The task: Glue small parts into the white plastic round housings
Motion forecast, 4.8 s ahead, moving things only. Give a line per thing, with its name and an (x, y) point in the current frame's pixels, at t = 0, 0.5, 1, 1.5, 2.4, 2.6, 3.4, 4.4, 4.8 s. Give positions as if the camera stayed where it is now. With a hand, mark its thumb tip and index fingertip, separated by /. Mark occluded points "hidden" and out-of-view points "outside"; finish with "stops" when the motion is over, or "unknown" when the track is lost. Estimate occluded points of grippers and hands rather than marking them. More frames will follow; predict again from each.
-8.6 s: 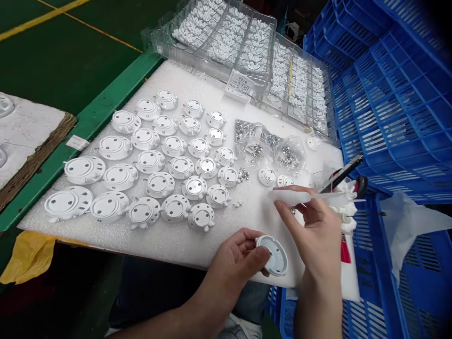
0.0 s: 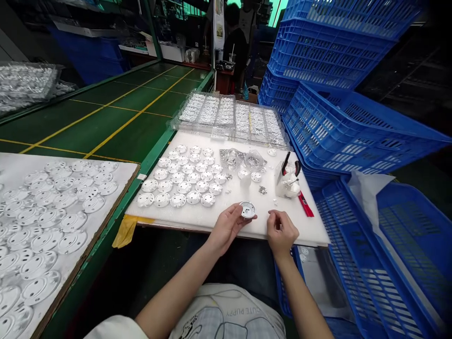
white round plastic housing: (246, 210) (245, 208) (220, 205) (229, 207) (227, 196) (226, 196) (223, 192) stops
white round plastic housing: (256, 176) (256, 176) (256, 176) (256, 176) (256, 176) (256, 176) (268, 174) (244, 208) (240, 207)
left hand: (245, 204)/(249, 207) (242, 201)/(252, 202) (228, 212)/(223, 190) (232, 215)/(230, 191) (223, 204)/(227, 191) (225, 203)/(227, 191) (222, 204)/(219, 188) (244, 208)/(244, 206) (241, 208)/(240, 204)
right hand: (273, 212)/(268, 214) (272, 213)/(268, 214) (269, 214)/(265, 217) (268, 216)/(264, 217) (268, 211)/(263, 212) (268, 184)/(266, 185) (261, 181)/(267, 171) (257, 202)/(257, 198) (262, 190)/(261, 193)

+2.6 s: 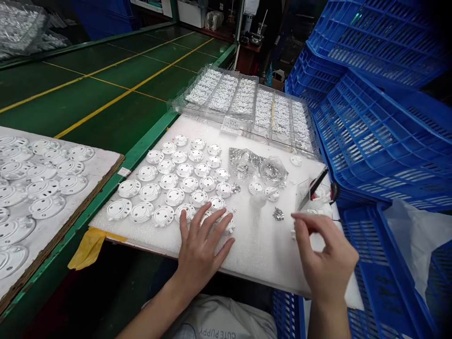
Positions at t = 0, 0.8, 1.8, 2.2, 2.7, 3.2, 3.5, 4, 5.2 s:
white round plastic housing: (272, 194) (294, 202) (253, 255) (247, 249) (238, 247) (243, 250) (244, 250) (245, 257) (246, 254)
left hand: (226, 230)/(231, 216) (221, 232)/(221, 212) (253, 252)/(254, 251) (248, 248)/(248, 244) (239, 249)/(244, 245) (248, 251)/(245, 247) (250, 250)/(246, 247) (253, 258)/(252, 254) (251, 255)/(251, 252)
right hand: (295, 221)/(289, 220) (282, 209)/(292, 195) (273, 247)/(272, 235) (278, 216)/(275, 218) (276, 218)/(275, 221) (268, 237)/(263, 238) (269, 238)/(266, 239) (264, 242)/(260, 243) (266, 237)/(264, 240)

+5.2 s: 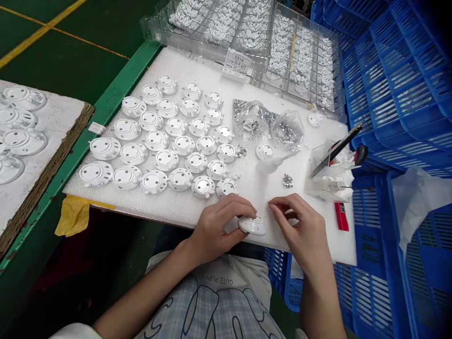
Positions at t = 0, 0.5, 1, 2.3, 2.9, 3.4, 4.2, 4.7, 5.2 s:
white round plastic housing: (252, 224) (255, 223) (255, 227) (262, 225) (263, 230) (263, 227) (264, 238) (263, 246) (250, 224)
tiny metal part: (268, 204) (270, 216) hidden hidden hidden hidden hidden hidden hidden
left hand: (257, 225)/(258, 222) (256, 222)/(259, 222) (258, 224)/(261, 224) (268, 243)/(266, 218) (268, 246)/(270, 229) (268, 243)/(275, 222) (270, 256)/(275, 237) (270, 269)/(280, 238) (246, 224)/(249, 215)
right hand: (271, 204)/(268, 208) (271, 219)/(269, 222) (265, 227)/(263, 230) (272, 226)/(270, 222) (270, 226)/(269, 225) (269, 222)/(270, 224) (267, 230)/(267, 231) (265, 230)/(272, 233) (274, 173)/(282, 170)

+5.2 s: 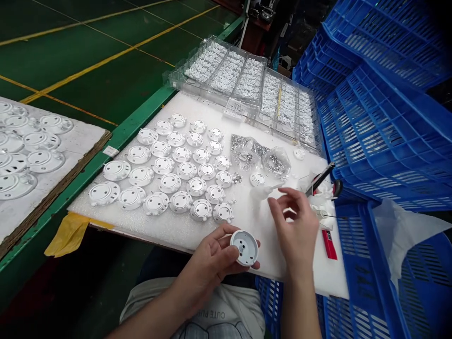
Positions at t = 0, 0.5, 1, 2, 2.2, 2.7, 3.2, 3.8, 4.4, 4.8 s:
translucent glue bottle: (261, 193) (299, 218) (307, 236) (304, 239) (299, 240) (300, 240) (300, 240) (302, 208) (268, 198) (266, 198)
left hand: (241, 247)/(244, 239) (241, 237)/(244, 241) (248, 239)/(246, 244) (252, 240)/(250, 242) (252, 240)/(251, 243) (254, 241)/(251, 244) (258, 241)/(252, 245) (253, 241)/(250, 247) (247, 240)/(247, 245) (245, 238)/(246, 246)
right hand: (267, 199)/(273, 197) (304, 215)/(294, 216) (301, 225)/(297, 241) (304, 225)/(295, 247) (296, 226)/(293, 247) (295, 227)/(293, 248) (295, 227)/(293, 250) (313, 212)/(288, 208) (262, 201)/(267, 194) (343, 211)/(341, 218)

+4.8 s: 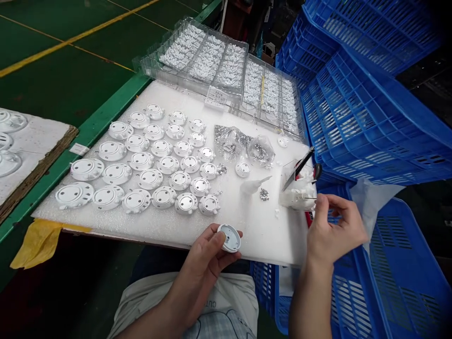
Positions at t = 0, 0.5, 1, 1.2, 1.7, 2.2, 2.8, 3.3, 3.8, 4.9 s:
translucent glue bottle: (251, 186) (251, 186) (251, 186) (251, 186) (251, 186) (251, 186) (251, 186) (286, 196) (284, 200) (276, 219)
thin metal needle: (311, 198) (313, 197) (299, 219) (262, 223) (261, 220) (339, 216) (322, 202) (310, 193) stops
left hand: (228, 227)/(231, 235) (227, 229)/(233, 235) (229, 231)/(233, 235) (229, 231)/(230, 237) (230, 232)/(231, 236) (231, 229)/(233, 235) (231, 231)/(233, 236) (236, 235)/(245, 227) (236, 232)/(245, 232) (231, 233)/(244, 235)
right hand: (319, 193)/(319, 200) (319, 186)/(315, 197) (361, 208)/(338, 219) (295, 201)/(283, 214) (295, 200)/(283, 211) (420, 233)/(381, 238) (279, 198)/(289, 188) (285, 197)/(281, 193) (299, 186)/(276, 203) (270, 204)/(275, 229)

